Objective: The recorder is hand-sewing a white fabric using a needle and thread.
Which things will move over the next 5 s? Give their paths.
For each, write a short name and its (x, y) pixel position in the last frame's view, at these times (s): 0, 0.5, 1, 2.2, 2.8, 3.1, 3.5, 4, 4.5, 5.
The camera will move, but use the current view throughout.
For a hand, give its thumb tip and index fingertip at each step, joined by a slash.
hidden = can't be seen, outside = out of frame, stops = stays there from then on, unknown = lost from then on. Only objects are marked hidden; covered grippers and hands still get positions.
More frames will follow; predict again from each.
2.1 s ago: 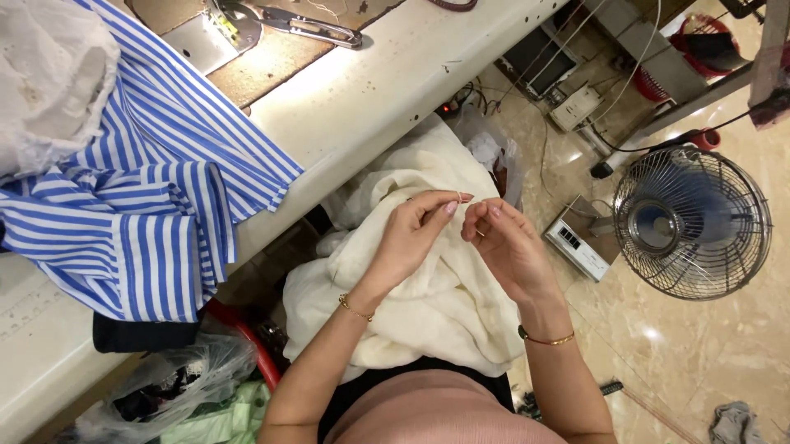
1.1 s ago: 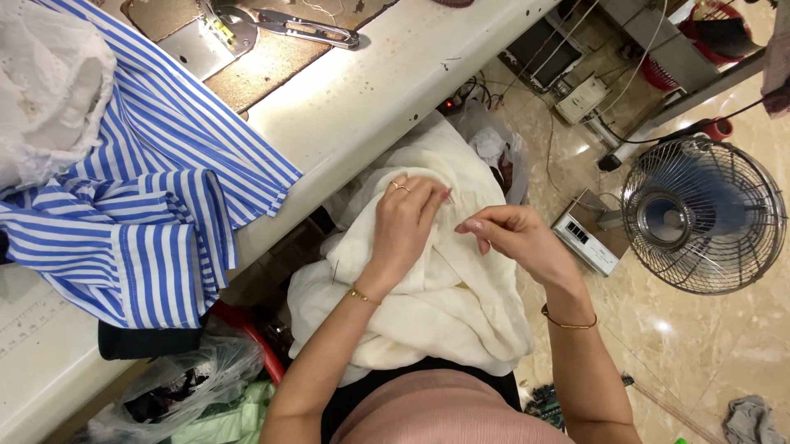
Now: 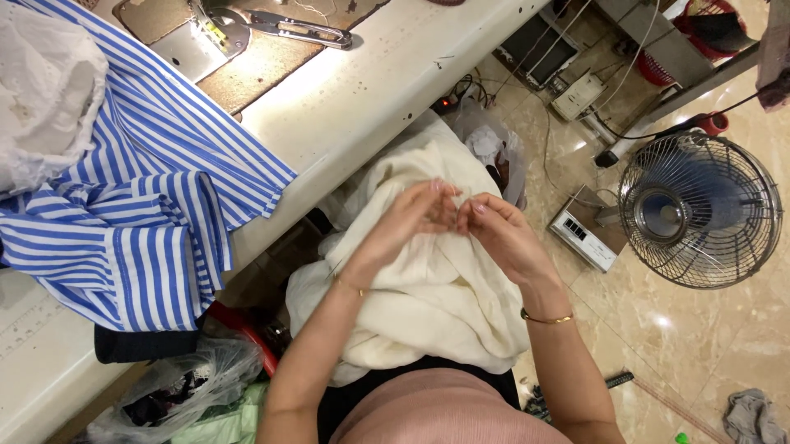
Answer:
white sewing thread: (457, 203) (457, 181) (456, 177) (451, 201) (452, 198) (461, 191) stops
left hand: (438, 180)/(461, 193) (435, 178)/(447, 182) (434, 174)/(445, 178) (438, 204)/(440, 204) (441, 191)/(444, 190) (442, 190)/(446, 188) (447, 193)/(447, 194) (451, 191)/(450, 191) (452, 189)/(453, 186) (448, 184)/(449, 179)
right hand: (478, 207)/(467, 214) (483, 178)/(467, 187) (488, 183)/(476, 189) (471, 195)/(460, 205) (465, 205)/(456, 209) (483, 195)/(474, 201) (497, 187)/(482, 193) (500, 183)/(488, 187) (500, 182)/(489, 187) (478, 199)/(466, 200)

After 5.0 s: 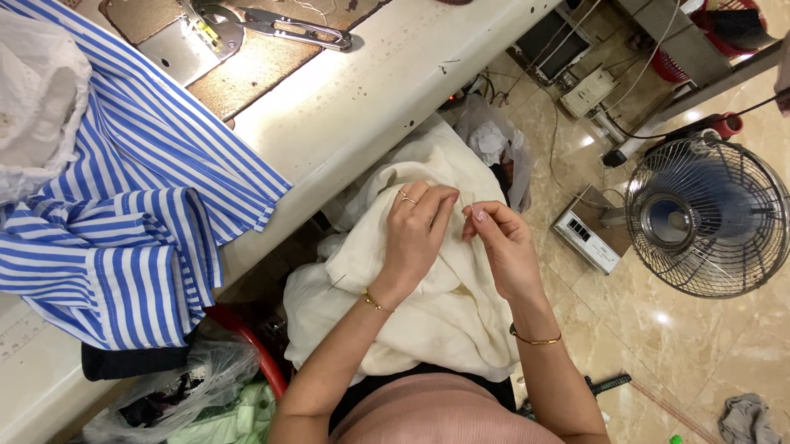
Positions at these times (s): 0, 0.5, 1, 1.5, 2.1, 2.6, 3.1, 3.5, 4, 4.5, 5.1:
white sewing thread: (463, 206) (463, 205) (463, 205) (457, 212) (457, 207) (449, 223) (439, 226) (440, 227) (439, 226) (443, 225) (461, 216)
left hand: (450, 198)/(451, 193) (450, 197)/(449, 198) (450, 188)/(451, 184) (444, 185)/(445, 178) (441, 184)/(441, 183) (434, 226)/(433, 227) (433, 228)/(432, 228) (435, 231)/(435, 228) (430, 231)/(431, 227) (438, 236)/(437, 233) (455, 226)/(452, 224)
right hand: (480, 213)/(468, 213) (490, 211)/(477, 215) (486, 210)/(470, 214) (479, 214)/(465, 234) (478, 215)/(472, 231) (479, 211)/(466, 218) (462, 226)/(448, 217) (449, 225)/(447, 222) (455, 227)/(441, 224) (454, 223)/(442, 218) (471, 212)/(459, 220)

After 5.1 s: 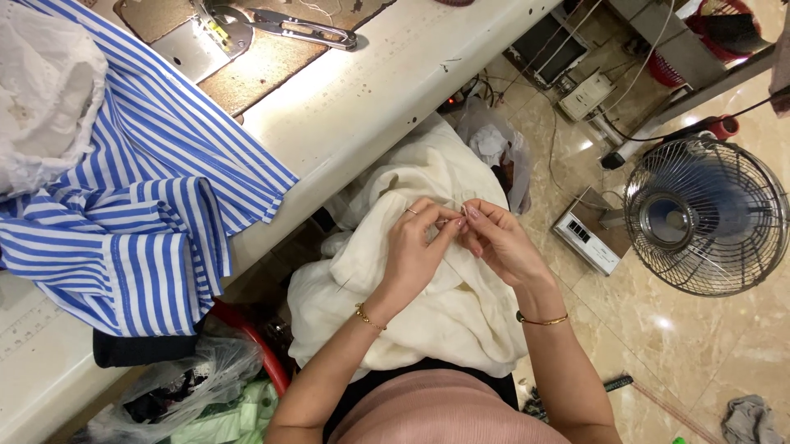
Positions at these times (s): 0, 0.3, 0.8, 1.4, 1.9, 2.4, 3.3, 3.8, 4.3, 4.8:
white sewing thread: (463, 212) (467, 207) (476, 199) (473, 199) (465, 204) (458, 215) (471, 207) (465, 202) (463, 211) (445, 210)
left hand: (457, 222)/(455, 220) (460, 214)/(457, 212) (458, 196)/(455, 197) (456, 185)/(462, 174) (451, 186)/(459, 172) (440, 191)/(439, 187) (463, 215)/(469, 207) (447, 196)/(447, 192) (443, 192)/(441, 189) (433, 220)/(432, 215)
right hand: (473, 208)/(461, 216) (482, 204)/(469, 208) (498, 206)/(493, 208) (496, 208)/(494, 221) (475, 218)/(472, 227) (463, 219)/(449, 213) (477, 209)/(476, 211) (497, 210)/(491, 219) (478, 224)/(459, 214) (452, 216)/(440, 208)

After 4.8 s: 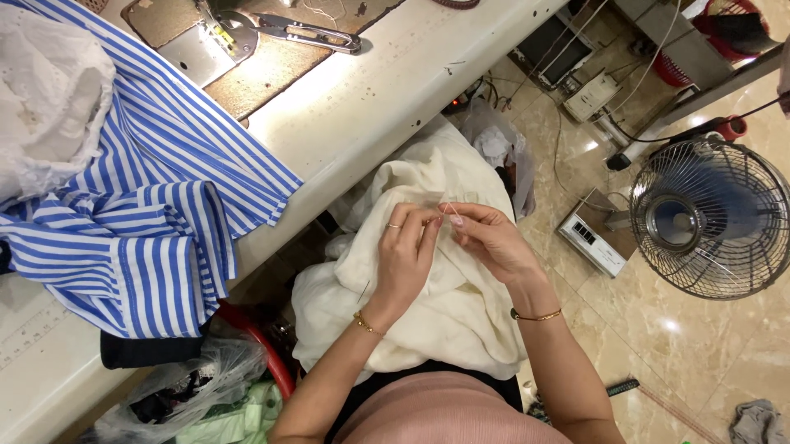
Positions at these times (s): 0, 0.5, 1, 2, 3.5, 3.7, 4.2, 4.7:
white sewing thread: (448, 212) (474, 209) (474, 209) (435, 236) (435, 224) (439, 221) (458, 207) (467, 206)
left hand: (436, 222)/(435, 217) (464, 212)/(466, 205) (450, 193)/(450, 187) (429, 227)/(425, 225) (420, 228)/(419, 225) (429, 239)/(428, 235) (452, 215)/(453, 213) (443, 199)/(442, 198)
right hand: (455, 218)/(444, 210) (477, 213)/(479, 218) (492, 218)/(488, 224) (457, 240)/(440, 241) (443, 233)/(428, 223) (448, 226)/(432, 218) (474, 209)/(464, 215) (493, 203)/(487, 211)

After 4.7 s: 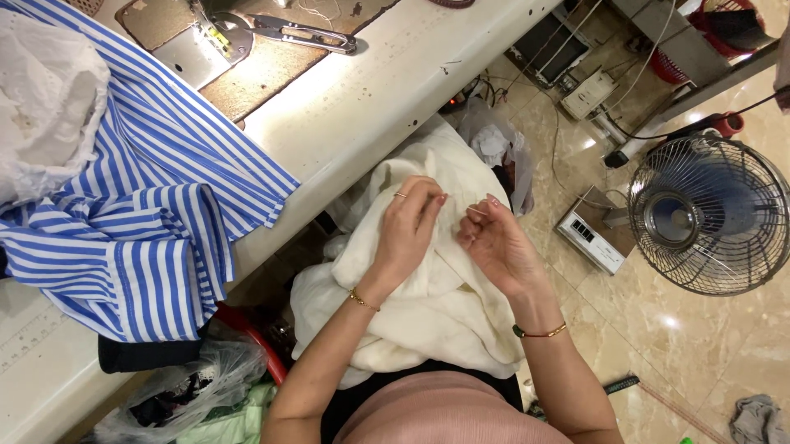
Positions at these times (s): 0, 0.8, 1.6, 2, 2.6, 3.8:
white sewing thread: (464, 205) (442, 205) (443, 216) (436, 221) (442, 218) (453, 225)
left hand: (440, 198)/(439, 197) (417, 188)/(413, 189) (429, 208)/(436, 218) (427, 221)/(429, 221) (434, 231)/(436, 223) (434, 219)/(435, 213)
right hand: (491, 201)/(485, 209) (477, 220)/(465, 223) (473, 218)/(458, 216) (457, 224)/(440, 220) (451, 219)/(437, 214) (460, 230)/(452, 229)

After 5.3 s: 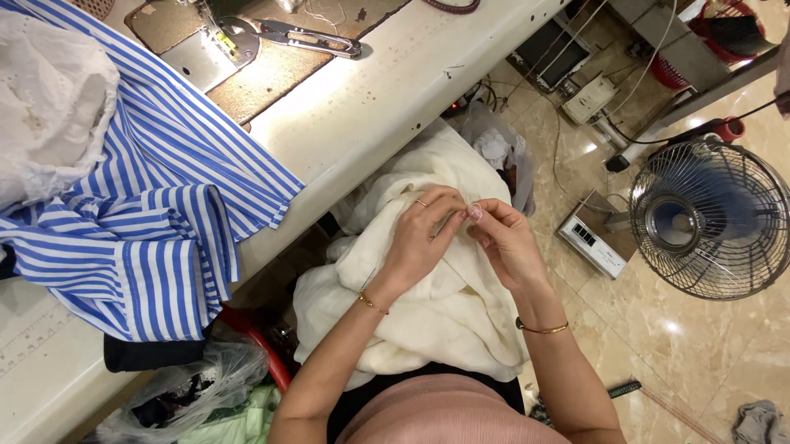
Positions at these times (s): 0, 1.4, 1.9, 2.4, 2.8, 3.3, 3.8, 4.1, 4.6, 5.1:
white sewing thread: (469, 211) (460, 203) (462, 200) (473, 203) (475, 208) (474, 208) (474, 205) (459, 213) (453, 210) (443, 219)
left hand: (461, 215)/(465, 209) (438, 200)/(437, 199) (440, 199)/(437, 200) (450, 212)/(455, 207) (452, 214)/(454, 214) (454, 209)/(463, 211) (451, 212)/(457, 206) (448, 205)/(453, 196) (438, 195)/(440, 191) (430, 226)/(428, 229)
right hand: (477, 209)/(472, 210) (486, 205)/(484, 222) (491, 203)/(489, 224) (508, 196)/(497, 214) (503, 201)/(494, 217) (499, 204)/(496, 222) (502, 204)/(497, 224) (470, 223)/(462, 238) (470, 226)/(456, 229) (454, 219)/(435, 212)

